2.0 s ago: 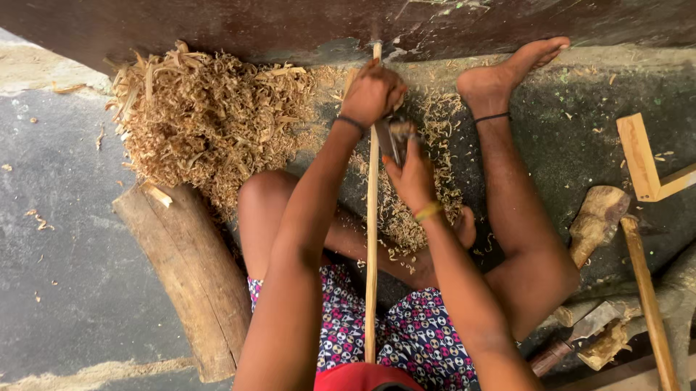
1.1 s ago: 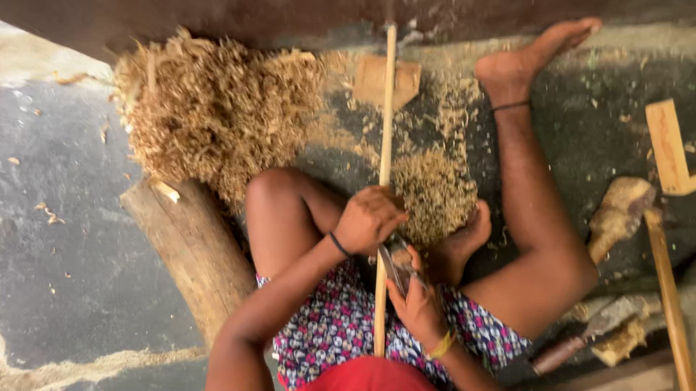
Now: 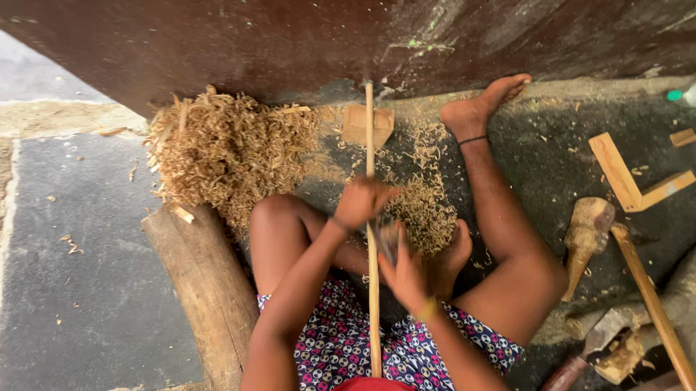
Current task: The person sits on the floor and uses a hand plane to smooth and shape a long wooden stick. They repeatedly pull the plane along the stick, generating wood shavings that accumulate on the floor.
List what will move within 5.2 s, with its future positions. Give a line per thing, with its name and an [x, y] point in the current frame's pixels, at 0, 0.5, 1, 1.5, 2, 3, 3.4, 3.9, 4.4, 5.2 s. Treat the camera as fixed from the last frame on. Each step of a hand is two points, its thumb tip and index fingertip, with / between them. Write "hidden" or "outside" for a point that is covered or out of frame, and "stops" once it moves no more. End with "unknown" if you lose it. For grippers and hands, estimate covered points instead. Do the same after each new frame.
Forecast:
hand plane: [386, 235] [388, 191] [385, 202] [383, 200] [381, 180] [406, 247] [396, 266] [403, 259] [396, 255] [400, 260]
left hand: [396, 194]/[388, 196] [395, 149]/[394, 149] [391, 161]/[388, 158] [383, 168]/[389, 160] [391, 137]/[386, 140] [520, 352]/[660, 363] outside outside outside outside
right hand: [380, 257]/[402, 224] [380, 209]/[399, 182] [377, 221]/[398, 196] [374, 229]/[396, 200] [376, 200]/[399, 172] [511, 73]/[520, 87] [516, 74]/[520, 88] [515, 75]/[518, 94] [535, 83]/[526, 92] [514, 77]/[522, 88]

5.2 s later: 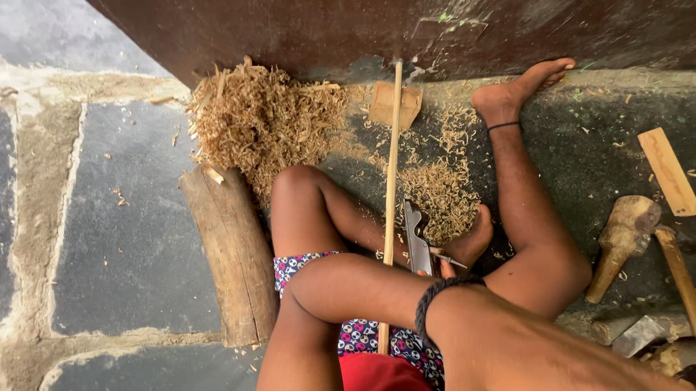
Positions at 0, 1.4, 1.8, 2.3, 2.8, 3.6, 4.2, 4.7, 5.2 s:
hand plane: [418, 243] [424, 255] [429, 253] [428, 256] [425, 252] [390, 263] [392, 270] [394, 268] [401, 270]
left hand: outside [381, 202]/[389, 201] [386, 220]/[391, 225] [391, 223]/[391, 228] [396, 223]/[394, 225] [398, 224]/[392, 221] [394, 225]/[386, 229] [400, 230]/[390, 232] [402, 233]/[392, 236]
right hand: [553, 59]/[563, 74] [424, 277]/[431, 261] [429, 273]/[437, 255] [429, 276]/[436, 261] [424, 275]/[430, 259] [386, 283]/[404, 253] [388, 295]/[407, 261] [388, 290]/[408, 259] [398, 291]/[415, 259]

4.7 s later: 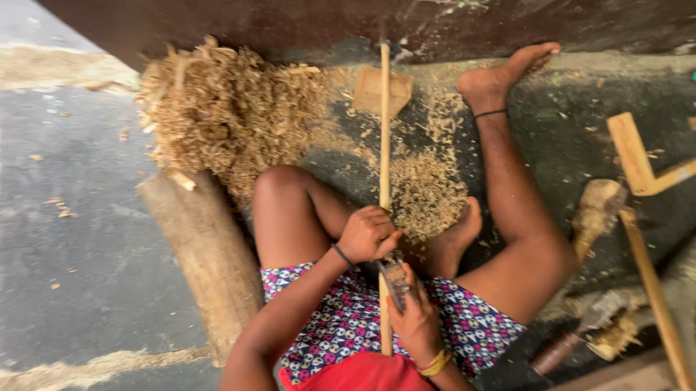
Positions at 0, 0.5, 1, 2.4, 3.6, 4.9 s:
hand plane: [395, 274] [401, 274] [398, 158] [404, 240] [405, 165] [405, 110]
left hand: [399, 234]/[388, 235] [400, 236]/[390, 238] [401, 115]/[399, 115] [408, 196]/[397, 201] [406, 132]/[413, 131] [421, 71]/[412, 74]
right hand: [389, 295]/[408, 263] [399, 295]/[415, 262] [394, 180]/[408, 168] [399, 259]/[417, 230] [397, 187]/[407, 173] [401, 131]/[414, 123]

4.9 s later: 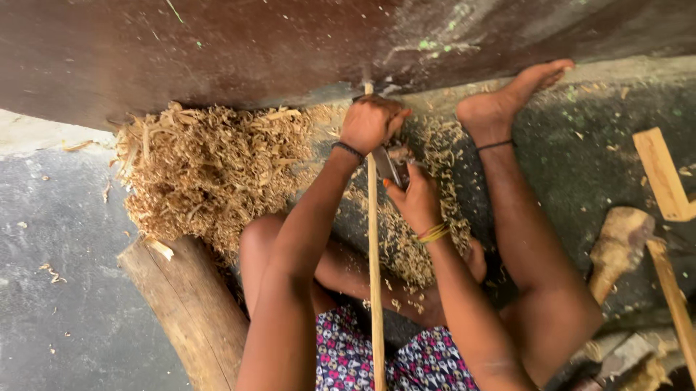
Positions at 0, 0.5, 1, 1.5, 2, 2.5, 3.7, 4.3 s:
hand plane: [391, 157] [419, 311] [430, 309] [437, 307] [441, 305] [444, 310] [454, 303] [434, 299]
long thin wooden stick: [373, 237] [373, 237] [373, 237] [373, 237] [373, 237] [373, 237] [370, 245] [373, 256]
left hand: [406, 116]/[398, 116] [418, 261]/[412, 245] [450, 292]/[445, 258] [427, 286]/[428, 255] [431, 293]/[427, 268] [435, 304]/[440, 298] [377, 305]/[386, 306] [385, 317]/[380, 315]
right hand: [387, 181]/[402, 171] [422, 316]/[418, 292] [450, 317]/[414, 302] [460, 311]/[409, 322] [464, 313]/[413, 324] [466, 319]/[414, 327] [470, 323]/[429, 312] [427, 330]/[412, 314]

